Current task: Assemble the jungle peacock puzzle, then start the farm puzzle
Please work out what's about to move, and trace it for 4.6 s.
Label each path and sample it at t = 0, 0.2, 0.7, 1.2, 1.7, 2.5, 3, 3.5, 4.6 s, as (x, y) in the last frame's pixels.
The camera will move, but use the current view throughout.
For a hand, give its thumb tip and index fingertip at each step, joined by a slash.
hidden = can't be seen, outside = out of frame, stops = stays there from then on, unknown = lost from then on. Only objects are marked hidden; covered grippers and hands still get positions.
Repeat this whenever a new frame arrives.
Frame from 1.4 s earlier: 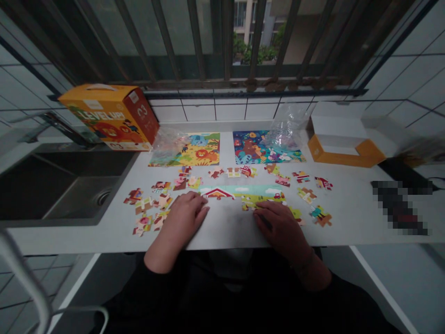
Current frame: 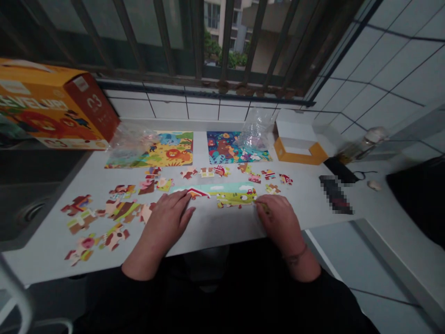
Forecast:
lime green puzzle piece: (265, 208) (264, 209) (260, 217) (241, 222) (270, 219) (282, 204) (284, 209) hidden (288, 205)
farmer face puzzle piece: (122, 191) (122, 191) (122, 191) (122, 191) (122, 191) (124, 196) (122, 194) (120, 193) (204, 228)
left hand: (192, 208)/(193, 196) (193, 208)/(193, 196) (192, 208)/(193, 196) (192, 207)/(193, 196) (190, 211)/(193, 200) (138, 201)/(128, 195) unknown
right hand: (256, 207)/(253, 204) (267, 214)/(268, 203) (269, 220)/(261, 216) (251, 230)/(243, 230) (281, 228)/(273, 225) (276, 207)/(277, 199) (277, 207)/(277, 204) (277, 207)/(276, 205) (226, 176)/(224, 172)

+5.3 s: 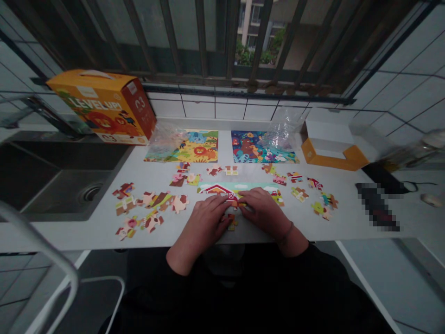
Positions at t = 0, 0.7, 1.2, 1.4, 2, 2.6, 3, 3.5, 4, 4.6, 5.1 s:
farmer face puzzle piece: (232, 223) (232, 223) (232, 223) (232, 223) (232, 223) (230, 219) (232, 212) (233, 212) (233, 209) stops
left hand: (227, 218)/(233, 204) (228, 217)/(233, 202) (228, 216)/(232, 203) (227, 215)/(232, 203) (223, 213)/(231, 201) (221, 213)/(226, 213) (225, 217)/(230, 214) (227, 220)/(234, 211) stops
right hand: (242, 207)/(237, 204) (239, 206)/(236, 204) (240, 206)/(236, 203) (240, 204)/(239, 201) (241, 204)/(241, 202) (235, 226)/(233, 219) (239, 220)/(235, 213) (241, 219)/(235, 213) (242, 217)/(235, 209) (240, 226)/(246, 231) (241, 226)/(247, 235)

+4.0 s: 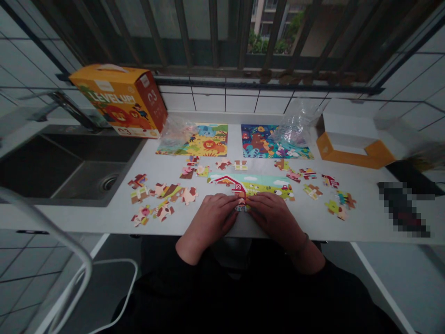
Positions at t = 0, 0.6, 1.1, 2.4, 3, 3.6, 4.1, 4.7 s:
farmer face puzzle piece: (241, 203) (242, 201) (242, 201) (242, 201) (242, 201) (242, 201) (240, 192) (246, 193)
teal overalls puzzle piece: (346, 199) (346, 199) (346, 199) hidden (272, 172) (300, 173) (305, 170) (260, 191)
white fence puzzle piece: (241, 165) (241, 165) (241, 165) (241, 165) (237, 163) (204, 160) stops
brown and cream puzzle piece: (224, 165) (224, 165) (224, 165) (224, 165) (220, 165) (188, 164) stops
green and brown puzzle piece: (282, 165) (282, 165) (282, 165) (282, 165) (289, 164) (296, 164) (302, 165) (309, 167)
left hand: (235, 213)/(243, 201) (232, 211)/(242, 202) (233, 210)/(243, 202) (235, 209)/(238, 208) (244, 178)/(242, 169) (222, 180)/(218, 170) (247, 200)/(248, 180) (248, 204)/(252, 184)
right hand: (250, 211)/(243, 203) (248, 220)/(253, 225) (248, 220)/(254, 229) unknown

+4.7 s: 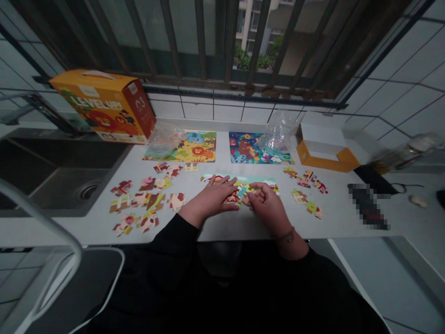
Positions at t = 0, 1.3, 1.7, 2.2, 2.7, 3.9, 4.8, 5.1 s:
farmer face puzzle piece: (233, 198) (228, 189) stops
teal overalls puzzle piece: (245, 195) (229, 200) stops
cow face puzzle piece: (126, 225) (126, 225) (126, 225) (126, 225) (126, 225) hidden (127, 212) (175, 206)
left hand: (236, 209)/(239, 189) (226, 211)/(231, 198) (226, 211)/(230, 199) (227, 210)/(232, 196) (230, 213)/(233, 199) (167, 217)/(163, 205) (121, 216)/(114, 221) (168, 206)/(173, 201)
right hand: (246, 193)/(249, 187) (231, 197)/(234, 200) (240, 197)/(242, 202) (259, 217)/(258, 218) (314, 210)/(320, 205) (316, 203)/(326, 202) (317, 205)/(324, 202) (306, 205)/(307, 198)

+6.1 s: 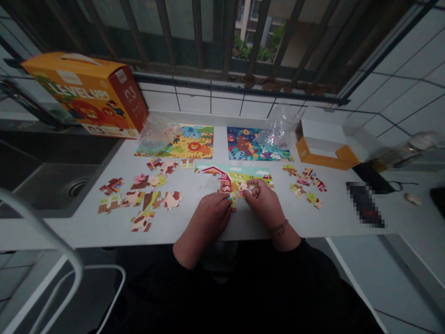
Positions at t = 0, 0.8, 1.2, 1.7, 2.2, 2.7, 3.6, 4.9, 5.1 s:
spotted cow body puzzle piece: (142, 223) (142, 223) (142, 223) (142, 223) (142, 223) (173, 214) (230, 197) (240, 210) (239, 211)
left hand: (228, 208)/(232, 206) (229, 209)/(232, 208) (229, 210)/(233, 208) (229, 211)/(233, 209) (209, 209)/(213, 205) unknown
right hand: (244, 191)/(248, 186) (240, 189)/(247, 187) (241, 190)/(243, 189) (255, 206)/(255, 205) (256, 212)/(257, 215) (256, 212)/(257, 215) (255, 211)/(256, 215) (248, 211)/(249, 223) (245, 215)/(246, 212)

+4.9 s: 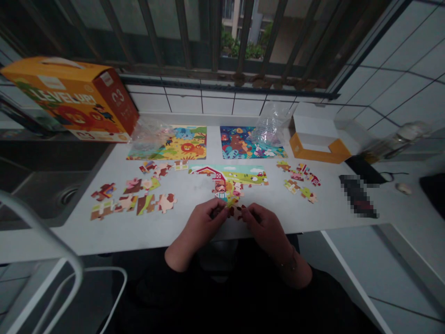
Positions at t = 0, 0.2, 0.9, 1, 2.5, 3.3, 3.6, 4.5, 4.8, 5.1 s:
spotted cow body puzzle piece: (234, 210) (233, 210) (264, 192) stops
pink and brown puzzle piece: (166, 202) (166, 202) (166, 202) (166, 202) (166, 202) (166, 202) (166, 202) (166, 202) (177, 205) (186, 206)
left hand: (229, 210)/(229, 215) (229, 207)/(229, 212) (232, 213)/(234, 212) (233, 213)/(234, 213) (232, 215)/(234, 217) (232, 215)/(234, 218) (233, 215)/(234, 218) (212, 210)/(214, 208) (171, 209)/(178, 199) (183, 213)/(185, 203)
right hand: (242, 210)/(244, 222) (240, 214)/(241, 211) (267, 193)/(268, 188) (267, 192)/(269, 189) (268, 186)/(268, 187) (263, 196)/(260, 188) (262, 195)/(259, 188) (261, 196)/(256, 190) (264, 196)/(260, 187) (265, 197)/(264, 186)

